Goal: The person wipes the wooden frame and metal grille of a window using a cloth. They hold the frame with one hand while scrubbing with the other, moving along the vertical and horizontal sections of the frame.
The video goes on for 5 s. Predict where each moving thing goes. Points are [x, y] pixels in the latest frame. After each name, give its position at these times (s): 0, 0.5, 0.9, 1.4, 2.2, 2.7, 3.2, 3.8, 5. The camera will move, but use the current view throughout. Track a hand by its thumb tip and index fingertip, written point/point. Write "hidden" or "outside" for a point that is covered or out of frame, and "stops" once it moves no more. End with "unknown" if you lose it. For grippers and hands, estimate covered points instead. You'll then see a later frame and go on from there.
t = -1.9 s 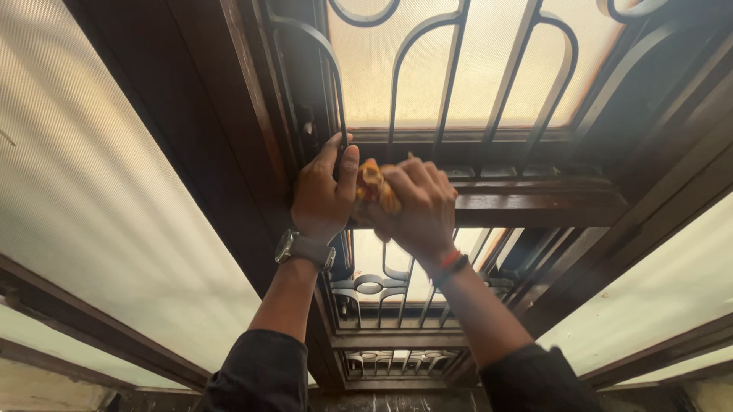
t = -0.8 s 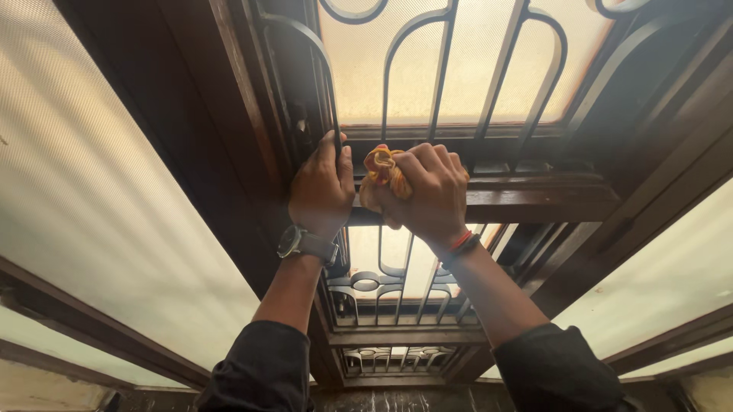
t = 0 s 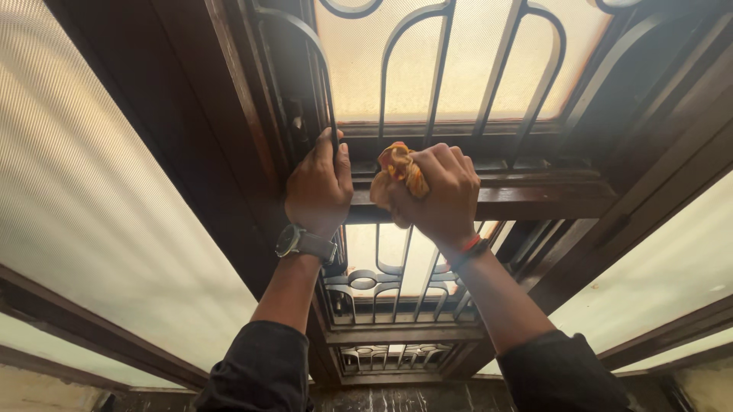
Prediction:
orange and red cloth: [399, 173] [408, 185] [429, 180] [412, 207] [411, 213] [425, 200] [502, 166] [537, 173] [400, 186]
right hand: [389, 182]/[405, 168] [396, 191]/[417, 176] [422, 188]/[440, 171] [405, 212]/[422, 195] [411, 218]/[417, 198] [418, 211]/[433, 191] [498, 164]/[515, 153] [535, 171]/[553, 175] [387, 196]/[416, 186]

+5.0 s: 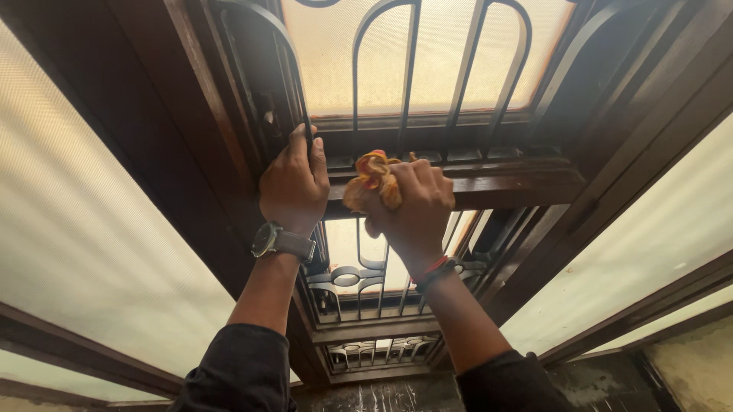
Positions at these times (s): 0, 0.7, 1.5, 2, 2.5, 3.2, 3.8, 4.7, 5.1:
orange and red cloth: [373, 181] [353, 190] [377, 205] [391, 208] [382, 205] [413, 186] [405, 196] [391, 198] [410, 200]
right hand: [361, 192]/[389, 180] [348, 205]/[356, 177] [365, 215]/[389, 193] [380, 217]/[399, 198] [377, 219]/[393, 197] [394, 199]/[421, 180] [396, 209]/[413, 186] [366, 205]/[389, 200] [384, 208]/[415, 190]

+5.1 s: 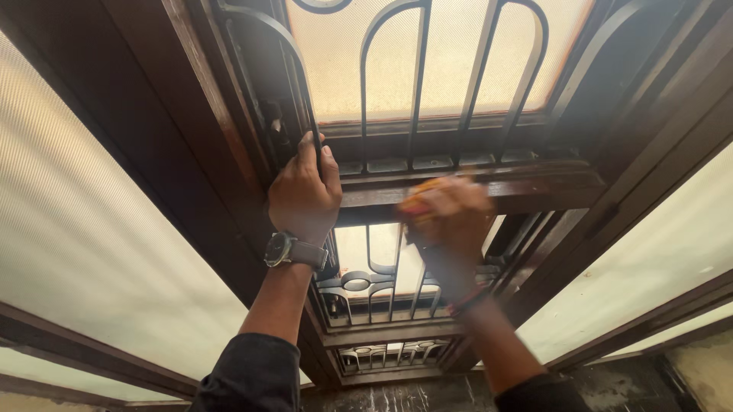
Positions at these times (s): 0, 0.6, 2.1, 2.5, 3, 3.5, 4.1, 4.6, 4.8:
orange and red cloth: [421, 203] [424, 203] [387, 203] [410, 192] [459, 199] [447, 201] [485, 206] [441, 209] [474, 207]
right hand: [395, 211]/[427, 193] [408, 217]/[437, 191] [389, 207]/[410, 188] [395, 221]/[413, 195] [421, 210]/[432, 192] [418, 224]/[437, 201] [438, 219]/[470, 195] [417, 229]/[450, 200] [445, 218]/[472, 193]

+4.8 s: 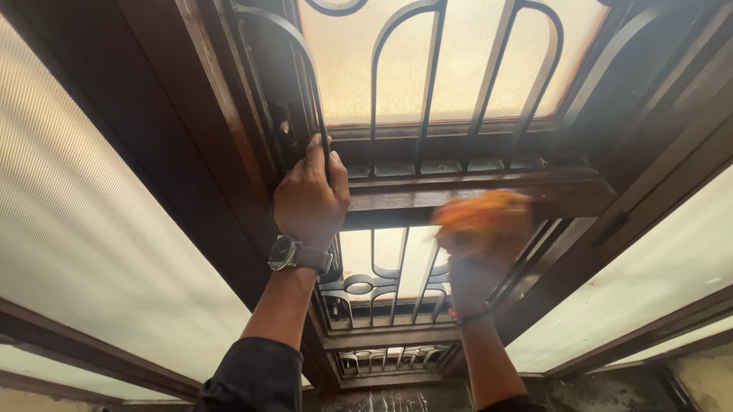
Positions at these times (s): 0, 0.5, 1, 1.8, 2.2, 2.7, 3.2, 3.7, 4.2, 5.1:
orange and red cloth: [481, 217] [494, 212] [488, 211] [438, 210] [425, 223] [337, 234] [482, 224] [500, 229] [483, 231] [446, 244]
left hand: [331, 152]/[319, 131] [331, 151]/[318, 130] [334, 152]/[322, 130] [332, 150]/[319, 130] [332, 154]/[318, 131] [319, 149]/[310, 129] [323, 150]/[315, 129] [344, 158]/[334, 136] [340, 159]/[328, 140] [342, 159]/[330, 140]
right hand: [451, 227]/[479, 203] [453, 220]/[494, 197] [433, 218]/[468, 190] [409, 225]/[437, 199] [416, 225]/[455, 194] [346, 241]/[357, 216] [445, 234]/[501, 217] [541, 223]/[536, 217] [491, 238]/[521, 220] [453, 252]/[483, 231]

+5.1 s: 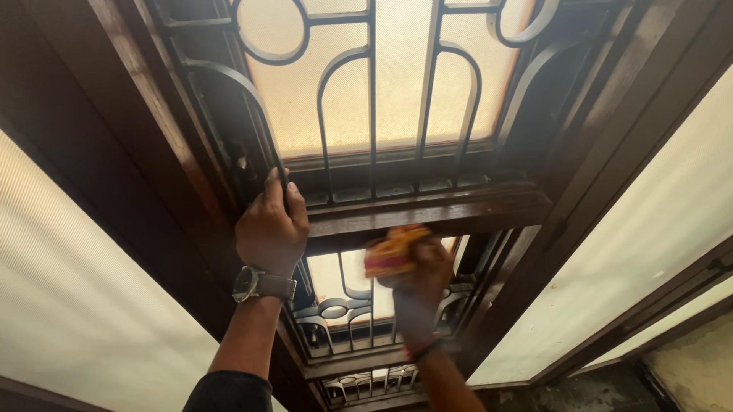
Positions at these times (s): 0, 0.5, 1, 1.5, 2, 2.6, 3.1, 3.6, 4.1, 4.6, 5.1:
orange and red cloth: [395, 253] [519, 240] [441, 248] [441, 246] [510, 233] [524, 233] [483, 238] [410, 254] [472, 243] [515, 241] [445, 219]
right hand: [402, 259]/[426, 237] [513, 248]/[553, 221] [435, 253]/[463, 231] [437, 249]/[466, 230] [479, 246]/[536, 223] [519, 240]/[558, 216] [464, 252]/[510, 229] [410, 264]/[428, 239] [453, 250]/[491, 227] [497, 245]/[541, 224] [427, 243]/[474, 212]

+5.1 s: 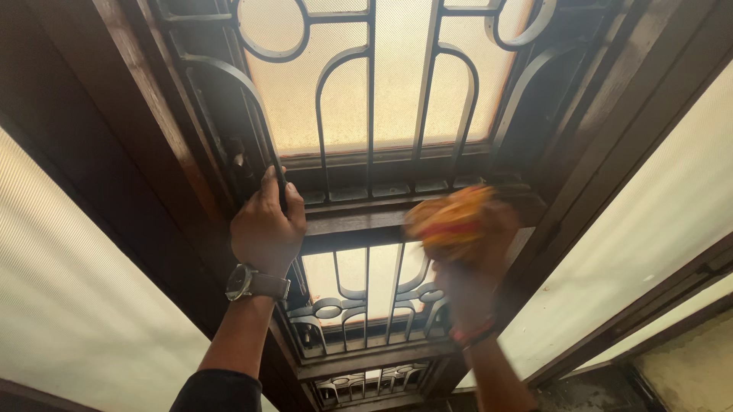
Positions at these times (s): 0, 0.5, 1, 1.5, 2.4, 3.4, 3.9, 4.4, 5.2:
orange and red cloth: [452, 222] [466, 247] [496, 226] [402, 254] [459, 243] [462, 250] [503, 187] [372, 219] [448, 201]
right hand: [434, 245]/[481, 215] [445, 250]/[477, 227] [472, 242]/[532, 219] [405, 256]/[432, 233] [451, 251]/[480, 228] [442, 259]/[476, 232] [490, 193]/[528, 175] [339, 254]/[387, 200] [454, 208]/[467, 182]

